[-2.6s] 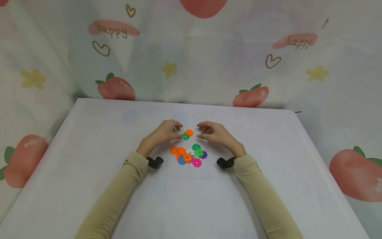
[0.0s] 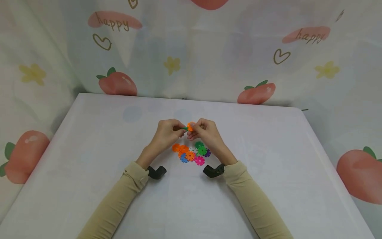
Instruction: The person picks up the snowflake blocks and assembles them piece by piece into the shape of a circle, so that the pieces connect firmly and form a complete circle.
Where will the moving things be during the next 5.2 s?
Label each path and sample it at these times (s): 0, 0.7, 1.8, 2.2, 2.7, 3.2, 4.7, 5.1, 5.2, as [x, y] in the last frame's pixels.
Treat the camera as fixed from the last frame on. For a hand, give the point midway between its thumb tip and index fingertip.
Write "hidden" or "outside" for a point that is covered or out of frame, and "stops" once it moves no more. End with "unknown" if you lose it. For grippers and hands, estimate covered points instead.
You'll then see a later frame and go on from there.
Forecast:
dark green snowflake block: [185, 129] [184, 130] [177, 132] [178, 133] [178, 133] [180, 133] [178, 132] stops
orange snowflake block: [190, 127] [189, 126] [182, 128] [183, 129] [184, 129] [186, 128] [184, 127] [180, 126] [181, 126]
orange snowflake block: [190, 156] [190, 156] [190, 156] [189, 155] [192, 136] [193, 127] [190, 127] [187, 125] [187, 125]
left hand: [192, 130] [193, 126] [189, 128] [189, 128] [190, 128] [193, 126] [191, 125] [188, 123] [188, 124]
right hand: [198, 128] [198, 129] [198, 151] [197, 154] [200, 138] [202, 129] [199, 129] [202, 132] [202, 135]

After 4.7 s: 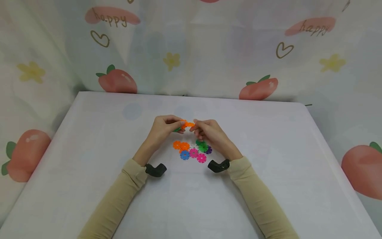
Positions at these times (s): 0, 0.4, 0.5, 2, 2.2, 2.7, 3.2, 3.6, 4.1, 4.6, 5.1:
dark green snowflake block: [178, 129] [175, 128] [175, 128] [178, 131] [179, 132] [179, 132] [175, 147] [171, 144] stops
orange snowflake block: [184, 125] [180, 123] [181, 124] [183, 126] [183, 127] [184, 128] [177, 140] [172, 137] stops
orange snowflake block: [190, 124] [187, 122] [187, 122] [189, 122] [190, 123] [188, 125] [183, 135] [178, 132] stops
pink snowflake block: [194, 153] [194, 153] [194, 153] [197, 122] [197, 122] [195, 124] [189, 133] [183, 128] stops
white snowflake block: [195, 146] [195, 146] [195, 146] [195, 146] [195, 146] [195, 146] [195, 146] [195, 146] [194, 147] [195, 129] [192, 127]
right hand: [199, 126] [203, 129] [203, 132] [205, 124] [205, 124] [202, 126] [199, 134] [199, 140] [201, 145] [201, 127] [201, 127]

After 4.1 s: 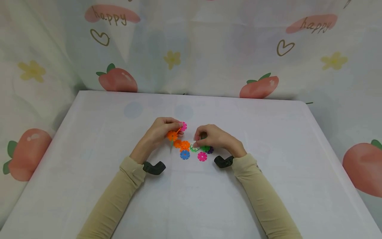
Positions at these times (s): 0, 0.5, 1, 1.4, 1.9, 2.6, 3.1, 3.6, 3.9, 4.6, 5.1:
dark green snowflake block: [172, 143] [173, 143] [173, 142] [172, 142] [177, 145] [179, 147] [179, 147] [179, 148] [180, 147] [178, 149] [179, 150]
orange snowflake block: [173, 135] [173, 136] [173, 135] [173, 135] [175, 138] [175, 141] stops
white snowflake block: [195, 146] [195, 128] [193, 125] [191, 125] [189, 125] [183, 125] [183, 125] [185, 125] stops
light green snowflake block: [195, 149] [195, 149] [195, 149] [195, 149] [195, 149] [195, 149] [194, 147] [196, 143] [197, 133] [195, 124] [194, 125]
right hand: [202, 144] [202, 126] [201, 126] [200, 127] [199, 127] [200, 137] [200, 147] [202, 143] [203, 134] [204, 125] [203, 126]

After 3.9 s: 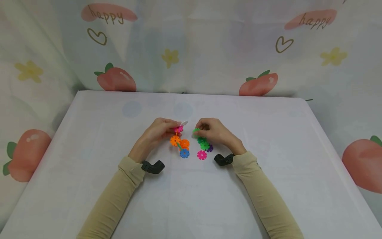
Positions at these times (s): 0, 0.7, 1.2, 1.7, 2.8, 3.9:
dark green snowflake block: [179, 146] [178, 147] [178, 149] [178, 150] [179, 160] [176, 156]
orange snowflake block: [175, 141] [175, 142] [174, 142] [175, 143] [175, 154] [171, 151]
orange snowflake block: [177, 134] [177, 135] [177, 136] [178, 137] [175, 147] [170, 143]
pink snowflake block: [179, 129] [181, 130] [180, 130] [181, 132] [176, 140] [170, 136]
white snowflake block: [184, 124] [186, 125] [185, 126] [187, 128] [181, 135] [175, 130]
light green snowflake block: [196, 131] [194, 122] [193, 124] [194, 126] [188, 132] [181, 126]
right hand: [202, 133] [203, 123] [202, 125] [202, 127] [198, 130] [193, 143]

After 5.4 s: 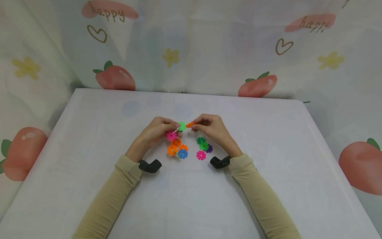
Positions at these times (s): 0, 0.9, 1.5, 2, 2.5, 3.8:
pink snowflake block: [171, 136] [170, 136] [170, 139] [169, 142] [167, 143] [167, 139]
white snowflake block: [177, 130] [175, 131] [174, 133] [172, 135] [170, 135] [169, 132]
light green snowflake block: [182, 126] [181, 127] [179, 128] [177, 130] [174, 130] [173, 127]
orange snowflake block: [190, 124] [188, 126] [188, 126] [184, 126] [180, 127] [179, 124]
orange snowflake block: [177, 142] [177, 142] [177, 142] [177, 142] [177, 142] [188, 121]
right hand: [199, 126] [196, 128] [196, 128] [192, 127] [186, 139] [197, 125]

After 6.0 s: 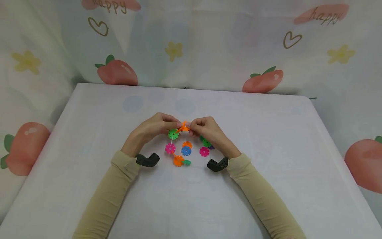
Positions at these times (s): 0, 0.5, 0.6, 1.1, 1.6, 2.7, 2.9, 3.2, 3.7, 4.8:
light green snowflake block: [174, 134] [168, 134] [168, 134] [168, 133] [169, 134] [169, 133] [169, 132] [168, 131] [170, 132] [166, 137]
orange snowflake block: [179, 129] [174, 129] [174, 128] [174, 129] [175, 129] [175, 127] [174, 127] [173, 126] [175, 127] [170, 131]
orange snowflake block: [185, 127] [180, 125] [180, 126] [181, 125] [181, 126] [180, 124] [180, 123] [179, 122] [181, 124] [174, 127]
blue snowflake block: [186, 151] [186, 151] [186, 151] [188, 149] [190, 134] [188, 123] [189, 123] [188, 123] [188, 124] [180, 124]
right hand: [195, 129] [195, 134] [195, 139] [194, 148] [198, 133] [198, 125] [197, 125] [197, 125] [196, 125] [195, 141]

